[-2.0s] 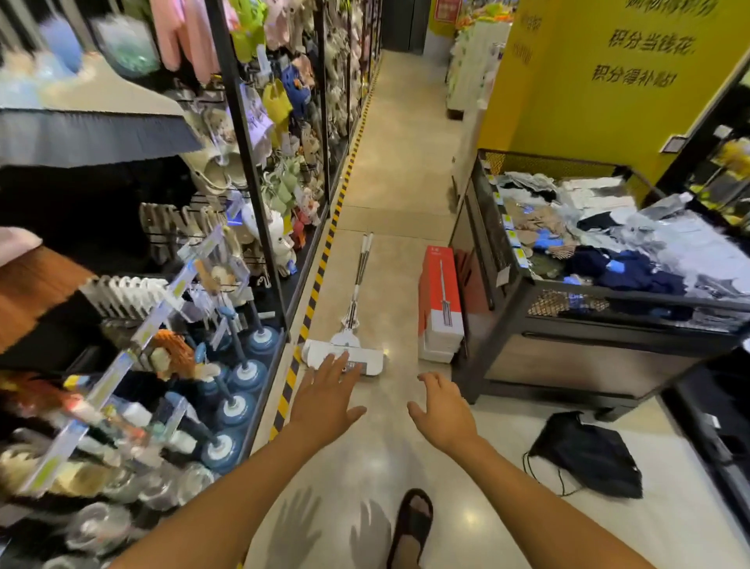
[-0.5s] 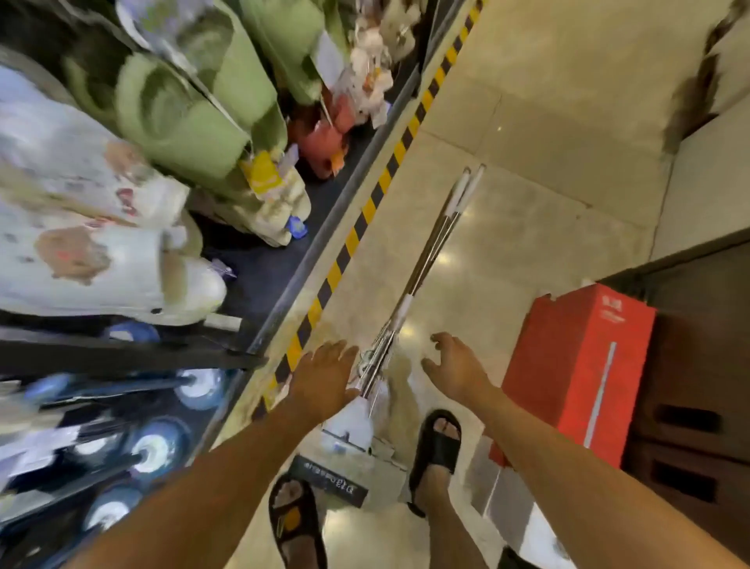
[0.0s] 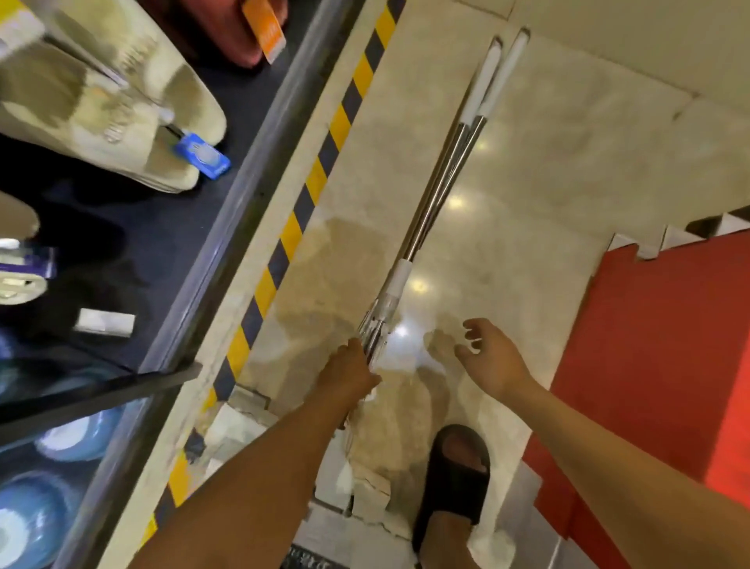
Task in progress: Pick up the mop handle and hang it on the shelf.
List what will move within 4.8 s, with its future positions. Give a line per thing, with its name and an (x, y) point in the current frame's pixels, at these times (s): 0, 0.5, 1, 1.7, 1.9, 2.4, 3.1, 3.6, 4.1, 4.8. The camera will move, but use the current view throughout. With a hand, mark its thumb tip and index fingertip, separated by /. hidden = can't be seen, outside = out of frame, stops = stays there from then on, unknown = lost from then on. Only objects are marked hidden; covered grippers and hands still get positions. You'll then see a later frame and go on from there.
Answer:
white sponge mop with steel handle: (390, 293) (393, 284) (368, 312) (345, 376) (308, 462) hidden hidden hidden hidden hidden
left hand: (380, 379)/(355, 347) (365, 396)/(346, 359) (293, 298)/(298, 276) outside unknown
right hand: (456, 344)/(465, 328) (427, 299)/(442, 291) (358, 268)/(356, 285) (540, 257)/(511, 219) unknown

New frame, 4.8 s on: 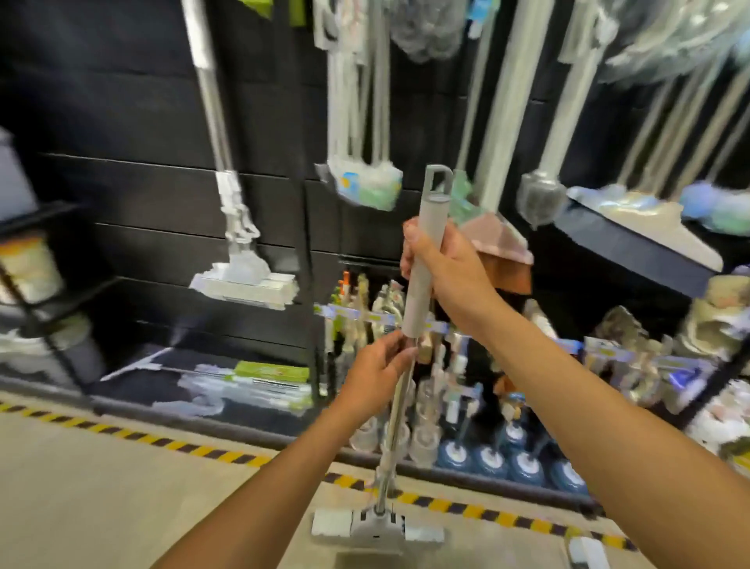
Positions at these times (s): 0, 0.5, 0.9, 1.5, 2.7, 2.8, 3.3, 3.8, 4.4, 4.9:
white sponge mop with steel handle: (396, 417) (182, 401) (66, 394) (43, 321) (172, 212) (171, 204) (153, 173) (142, 141) (143, 130) (159, 134)
left hand: (412, 351)/(420, 343) (160, 314)/(170, 305) (21, 294)/(32, 288) (16, 236)/(25, 226) (170, 142)/(180, 141) (170, 134)/(180, 133) (159, 96)/(170, 97) (151, 74)/(161, 74) (149, 59)/(162, 60) (166, 67)/(177, 67)
right hand: (408, 233)/(408, 236) (108, 200)/(98, 182) outside outside (142, 63)/(144, 62) (142, 54)/(144, 53) (130, 15)/(130, 16) outside outside outside

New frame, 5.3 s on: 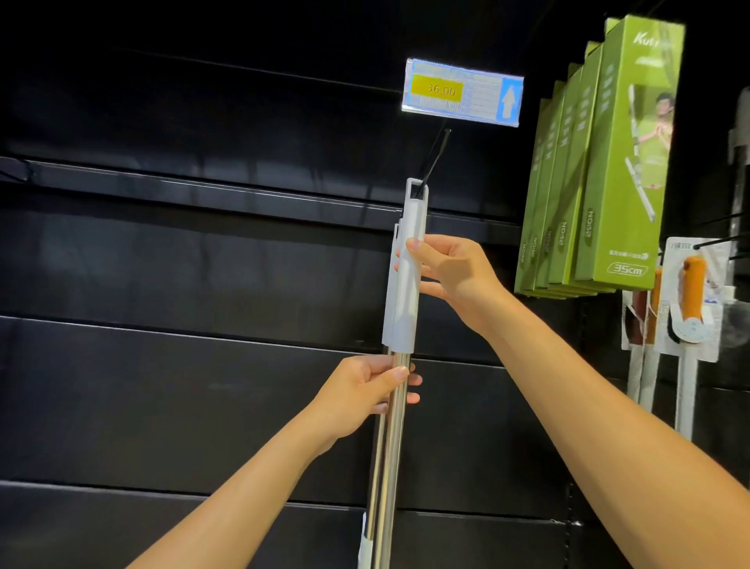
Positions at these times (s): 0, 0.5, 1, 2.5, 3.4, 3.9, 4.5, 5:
white sponge mop with steel handle: (383, 534) (382, 509) (377, 510) outside hidden hidden hidden hidden
left hand: (402, 366)/(413, 365) (402, 364)/(400, 355) (399, 360)/(391, 351) (481, 507)/(471, 439) unknown
right hand: (409, 241)/(402, 245) (407, 255)/(409, 250) (406, 260)/(408, 256) (564, 525)/(560, 491) unknown

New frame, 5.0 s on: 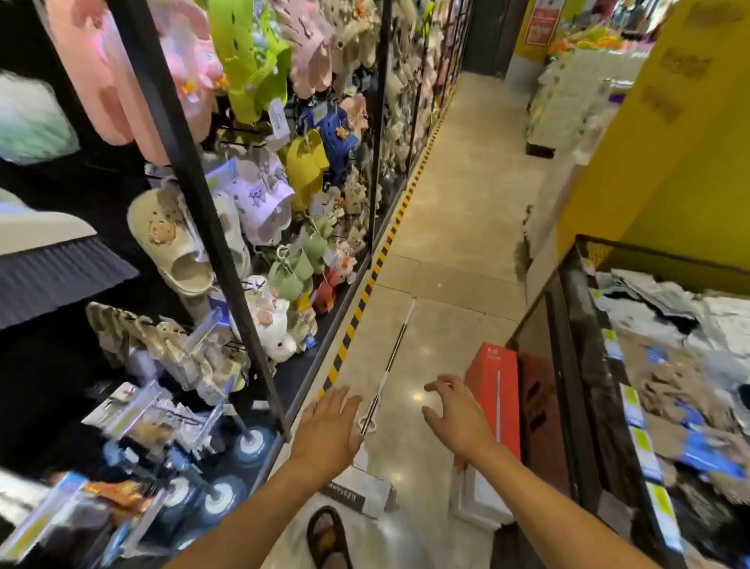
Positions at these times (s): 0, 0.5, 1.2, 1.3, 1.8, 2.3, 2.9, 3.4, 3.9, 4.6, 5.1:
white sponge mop with steel handle: (383, 381) (383, 381) (383, 381) (383, 379) (381, 383) (376, 364) (375, 339) (369, 327) (353, 363) (372, 420) (376, 517)
left hand: (362, 427)/(360, 392) (364, 349)/(356, 343) (381, 393)/(370, 388) (382, 392)/(372, 388) (382, 390)/(377, 391) (367, 375)/(364, 372) (388, 293)/(388, 289) (377, 302)/(377, 300) (362, 339)/(363, 338) (370, 401)/(367, 401) (357, 463)/(346, 461)
right hand: (422, 406)/(425, 385) (406, 341)/(408, 333) (399, 384)/(400, 378) (397, 382)/(399, 378) (400, 369)/(403, 369) (385, 322)/(385, 325) (383, 326)/(379, 328) (379, 257)/(379, 250) (359, 283)/(358, 276) (370, 355)/(363, 338) (319, 434)/(313, 442)

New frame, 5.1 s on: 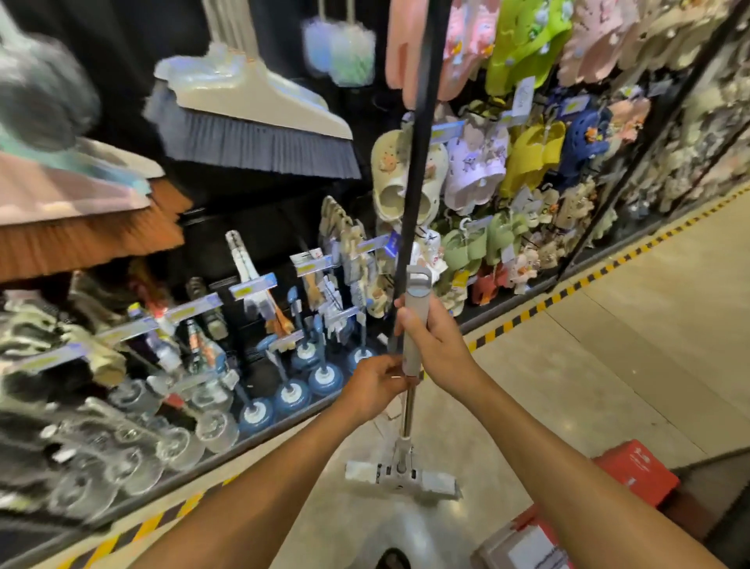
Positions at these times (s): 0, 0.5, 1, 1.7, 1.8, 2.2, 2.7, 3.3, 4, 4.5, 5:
white sponge mop with steel handle: (407, 420) outside hidden hidden hidden hidden hidden hidden hidden hidden hidden
left hand: (417, 378)/(412, 374) (225, 495)/(243, 468) outside unknown
right hand: (402, 310)/(395, 308) (25, 466)/(21, 469) unknown

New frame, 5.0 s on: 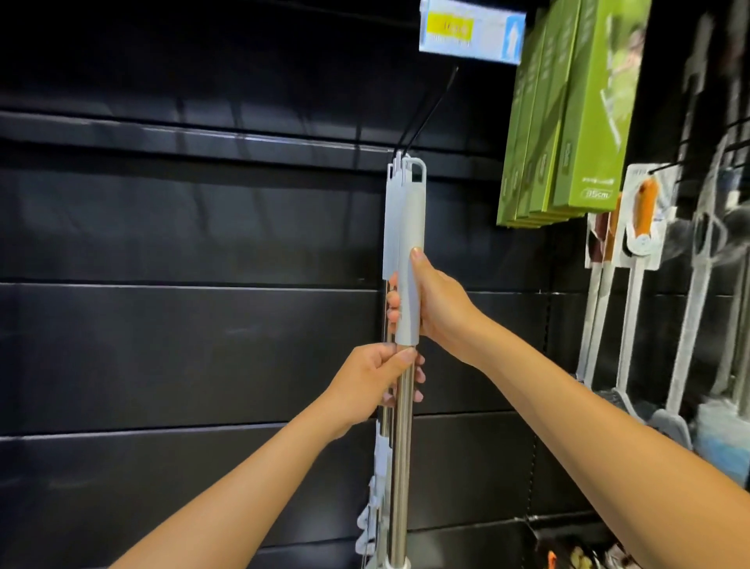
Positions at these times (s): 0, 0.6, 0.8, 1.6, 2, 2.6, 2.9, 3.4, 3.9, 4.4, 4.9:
white sponge mop with steel handle: (400, 528) (424, 433) (430, 436) (434, 429) (425, 424) (410, 416) (407, 423) (407, 446) (405, 455) (404, 478) (404, 478)
left hand: (410, 350)/(421, 364) (437, 300)/(447, 317) (445, 292)/(455, 310) (446, 284)/(458, 301) (437, 290)/(448, 305) (418, 287)/(411, 287) (413, 288)/(406, 290) (411, 288)/(399, 288) (409, 316)/(393, 308) (402, 481)/(391, 441) outside
right hand: (407, 250)/(385, 283) (437, 190)/(411, 231) (446, 179)/(418, 221) (445, 174)/(420, 214) (435, 193)/(414, 228) (414, 211)/(397, 238) (413, 213)/(397, 238) (402, 224)/(411, 255) (403, 264)/(415, 281) (445, 449)/(456, 424) outside

